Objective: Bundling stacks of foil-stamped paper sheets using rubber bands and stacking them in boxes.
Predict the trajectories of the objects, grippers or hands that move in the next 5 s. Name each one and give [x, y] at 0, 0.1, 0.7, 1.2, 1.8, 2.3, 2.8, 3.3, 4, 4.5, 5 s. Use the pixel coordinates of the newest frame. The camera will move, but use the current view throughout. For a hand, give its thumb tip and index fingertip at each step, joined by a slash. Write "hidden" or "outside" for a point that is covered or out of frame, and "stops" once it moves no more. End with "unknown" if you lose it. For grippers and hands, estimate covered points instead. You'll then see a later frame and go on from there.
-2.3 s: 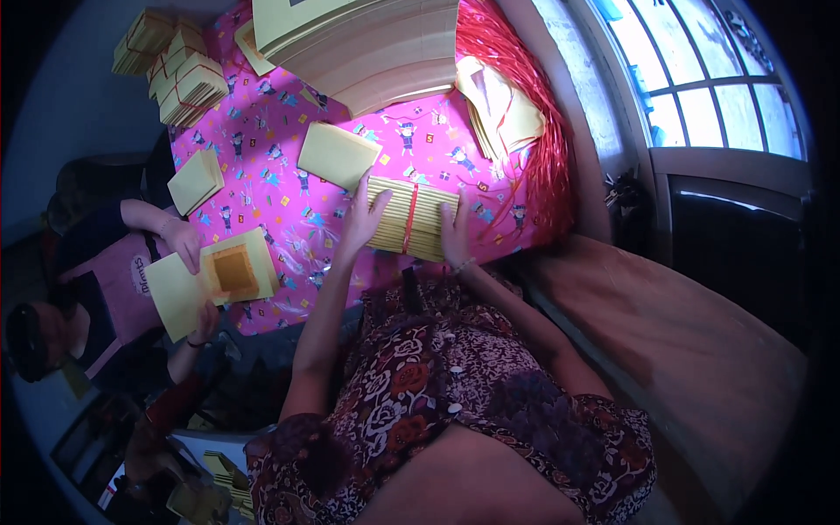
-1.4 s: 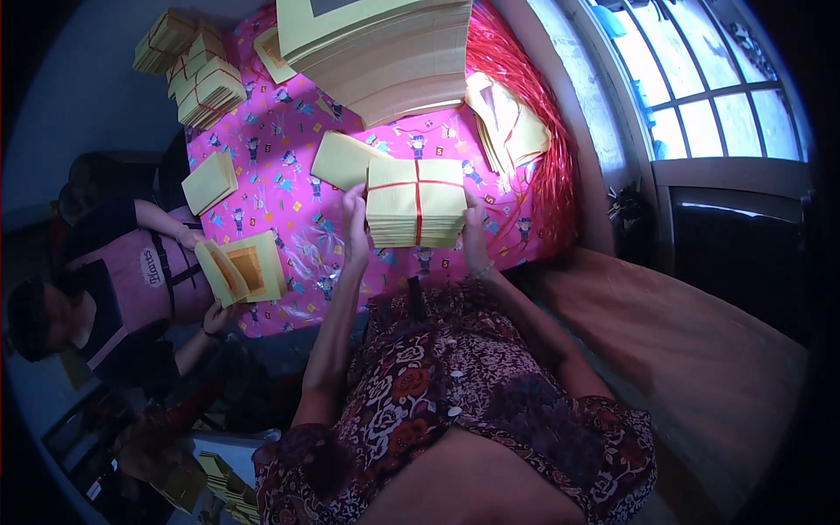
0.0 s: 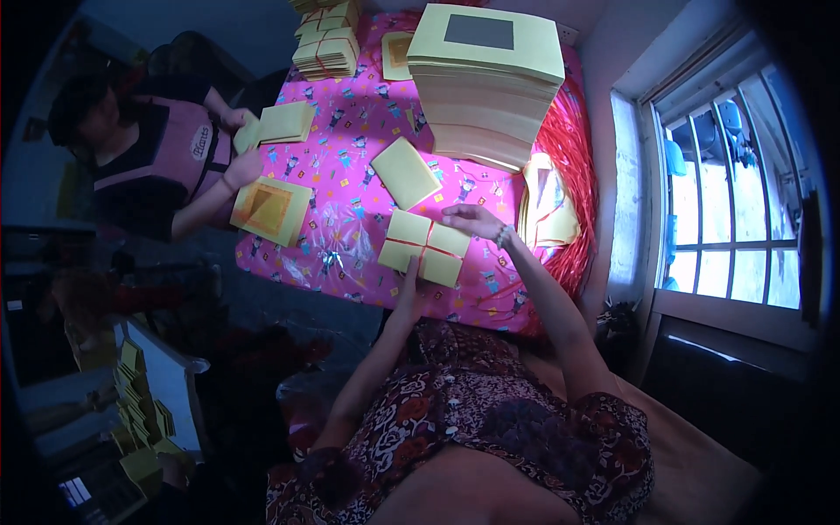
yellow paper bundle tied with red band: [425, 247] [421, 244] [406, 250] [358, 116] [348, 98] [396, 2] stops
left hand: [406, 258]/[416, 258] [409, 253]/[420, 252] [370, 254]/[386, 247] [303, 113]/[308, 111] [347, 155]/[344, 151] [373, 210]/[371, 202] [453, 200]/[444, 191] [438, 121]/[434, 119] [452, 87]/[459, 91] stops
right hand: [445, 219]/[441, 215] [436, 223]/[434, 218] [408, 248]/[412, 226] [332, 102]/[335, 111] [344, 70]/[351, 77] [443, 229]/[440, 231] [506, 257]/[503, 256] [558, 194]/[554, 190] [565, 98]/[559, 86] [558, 90]/[549, 80] [563, 90]/[553, 78]

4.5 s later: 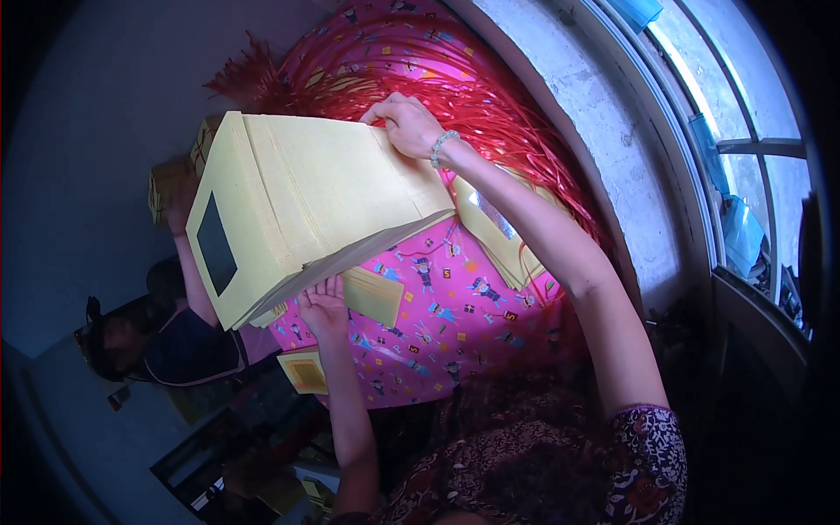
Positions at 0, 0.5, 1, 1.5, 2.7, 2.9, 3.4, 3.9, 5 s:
thick stack of silver-foil yellow sheets: [295, 207] [298, 209] [293, 212] [287, 221] [275, 234] [271, 242] [261, 247] [262, 246] [241, 317]
left hand: [295, 287]/[308, 268] [296, 285]/[309, 268] [294, 289]/[307, 270] [253, 283]/[271, 259] [260, 287]/[275, 268] [257, 292]/[271, 272] [250, 296]/[264, 273] [253, 294]/[269, 271] [238, 356]/[251, 334]
right hand: [388, 123]/[364, 122] [390, 121]/[361, 120] [340, 122]/[359, 135] [297, 126]/[328, 122] [313, 160]/[322, 170] [307, 165]/[314, 172] [292, 172]/[292, 187] [301, 173]/[296, 193] [256, 278]/[259, 285]

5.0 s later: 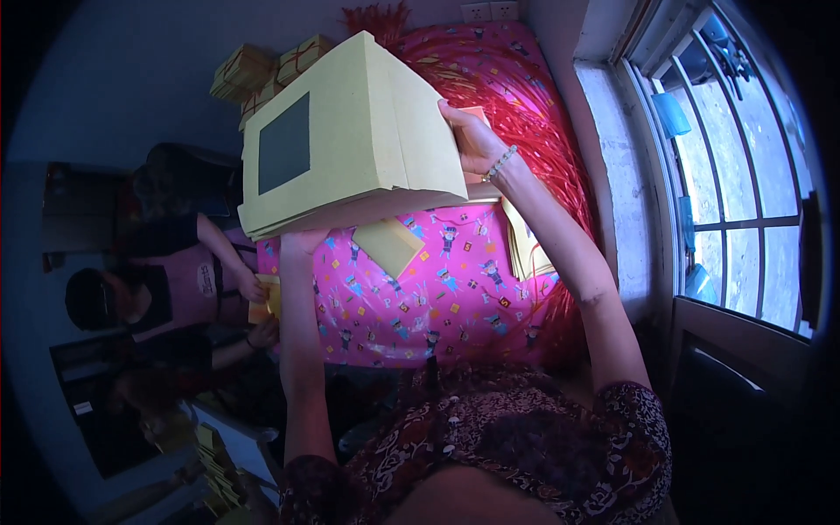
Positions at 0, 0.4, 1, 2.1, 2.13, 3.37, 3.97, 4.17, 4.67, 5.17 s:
thick stack of silver-foil yellow sheets: [344, 142] [334, 277] [343, 334] [350, 343] [352, 344] hidden [344, 342] [340, 339] [331, 322] hidden
left hand: [281, 195]/[305, 183] [305, 317]/[300, 292] [315, 335]/[315, 317] [285, 337]/[298, 326] [283, 342]/[296, 329] unknown
right hand: [434, 99]/[407, 114] [417, 265]/[390, 265] [405, 345]/[386, 339] [405, 347]/[398, 355] [410, 347]/[404, 353] [392, 308]/[394, 305] [361, 308]/[361, 316] [358, 307]/[357, 317] [360, 299]/[355, 308] [354, 298]/[359, 286]

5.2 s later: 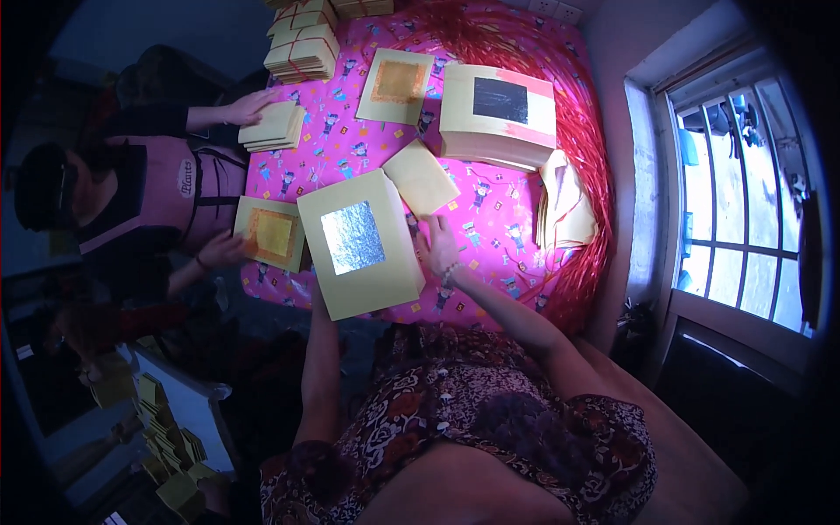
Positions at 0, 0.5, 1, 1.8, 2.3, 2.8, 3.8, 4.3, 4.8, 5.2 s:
thick stack of silver-foil yellow sheets: hidden hidden hidden [364, 237] [384, 223] [387, 231] [393, 248] stops
small stack of folded yellow paper: [421, 179] [427, 165] [466, 246] [501, 278] stops
right hand: [416, 232]/[423, 221] [426, 202]/[428, 190] [489, 269]/[484, 259] [417, 231]/[402, 235] [440, 224]/[417, 236] [447, 237]/[426, 244] [440, 293]/[440, 268] [440, 276]/[445, 268] stops

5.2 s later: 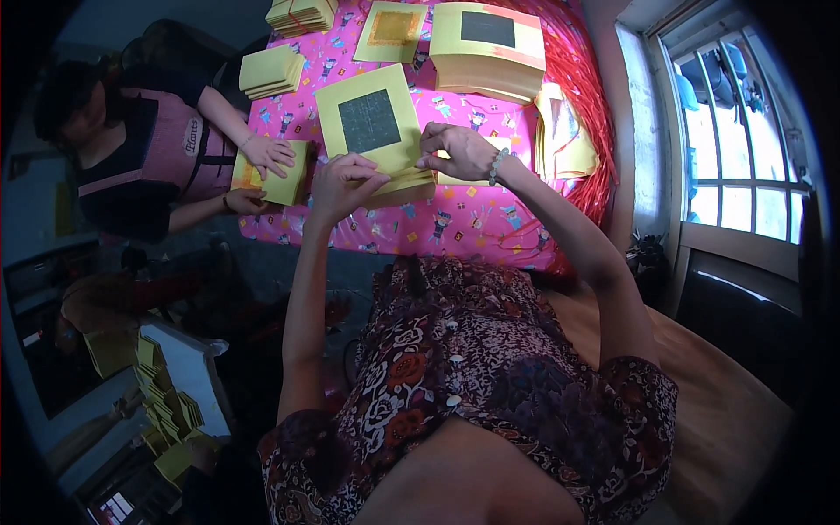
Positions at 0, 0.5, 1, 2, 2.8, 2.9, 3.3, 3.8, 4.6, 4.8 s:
left hand: [386, 180]/[378, 173] [384, 179]/[380, 171] [388, 186]/[380, 171] [384, 175]/[380, 165] [386, 178]/[382, 163] [385, 177]/[381, 162] [384, 179]/[379, 165] [289, 149]/[299, 153] [338, 162]/[335, 140] [341, 159]/[337, 136]
right hand: [423, 164]/[429, 158] [423, 160]/[429, 157] [424, 172]/[427, 160] [424, 180]/[428, 161] [429, 174]/[428, 157] [431, 175]/[426, 155] [432, 182]/[428, 174] [421, 157]/[427, 146] [539, 125]/[568, 116] [563, 124]/[577, 121]

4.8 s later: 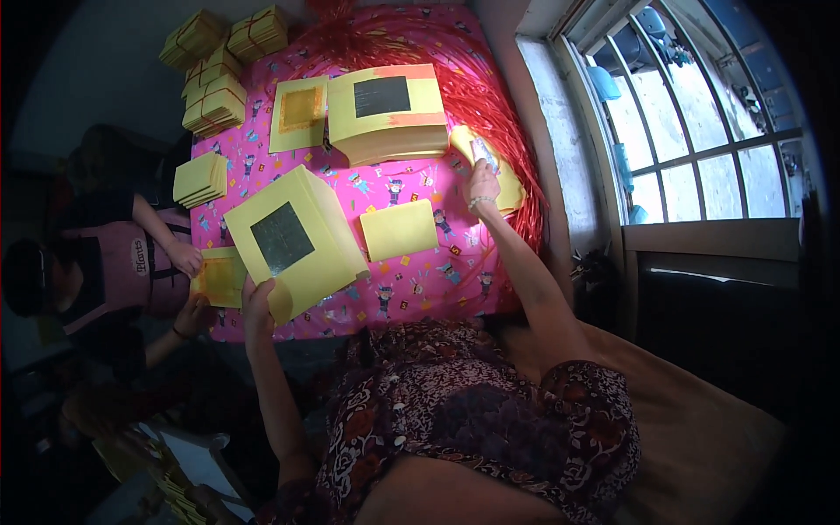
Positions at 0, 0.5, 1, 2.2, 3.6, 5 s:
thin batch of silver-foil yellow sheets: [283, 241] [275, 258] [267, 260] [235, 283] [250, 258] [256, 262]
loose pile of silver-foil yellow sheets: [487, 171] [494, 157] [270, 220] [232, 262] [247, 257] [277, 255]
left hand: [271, 281]/[263, 259] [264, 294]/[256, 272] [261, 296]/[237, 270] [232, 299]/[218, 284] [243, 283]/[206, 272] [289, 272]/[291, 270]
right hand: [469, 173]/[482, 165] [518, 150]/[508, 146] [283, 248]/[288, 224] [261, 265]/[253, 231] [286, 269]/[279, 235] [302, 290]/[295, 262]

